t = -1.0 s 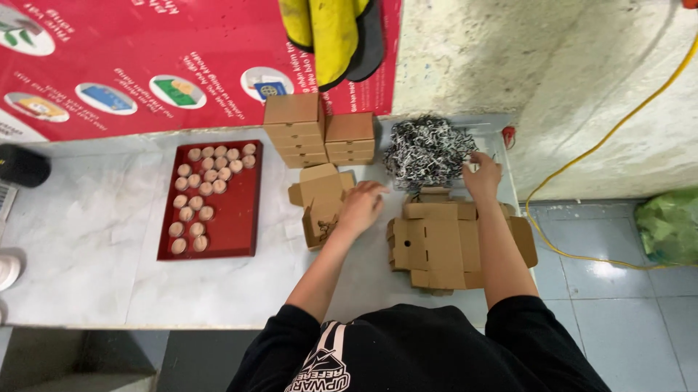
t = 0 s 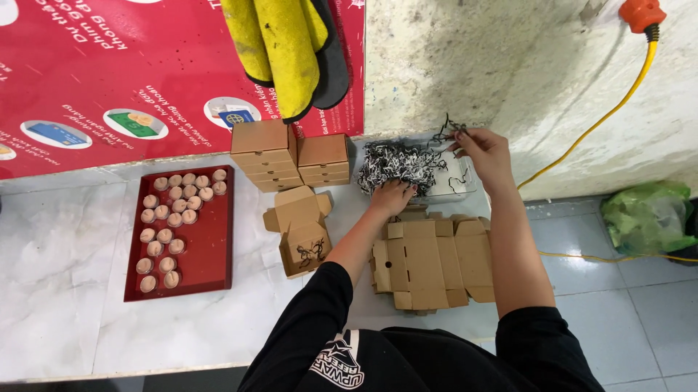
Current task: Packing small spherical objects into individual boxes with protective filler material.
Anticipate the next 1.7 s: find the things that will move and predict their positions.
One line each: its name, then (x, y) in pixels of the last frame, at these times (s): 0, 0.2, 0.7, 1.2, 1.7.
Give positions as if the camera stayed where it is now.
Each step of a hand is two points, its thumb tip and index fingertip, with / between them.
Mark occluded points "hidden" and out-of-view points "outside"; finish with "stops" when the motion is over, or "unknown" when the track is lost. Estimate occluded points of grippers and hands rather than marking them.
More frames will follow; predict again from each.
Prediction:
small bunch of black shredded paper filler: (449, 133) (437, 131) (314, 207) (296, 243) (300, 250)
left hand: (415, 188)/(408, 183) (411, 194)/(408, 182) (324, 241)/(317, 208) (287, 253)/(284, 239) (288, 253)/(288, 242)
right hand: (460, 136)/(454, 133) (448, 132)/(442, 135) (320, 196)/(315, 197) (302, 236)/(306, 238) (305, 244)/(299, 238)

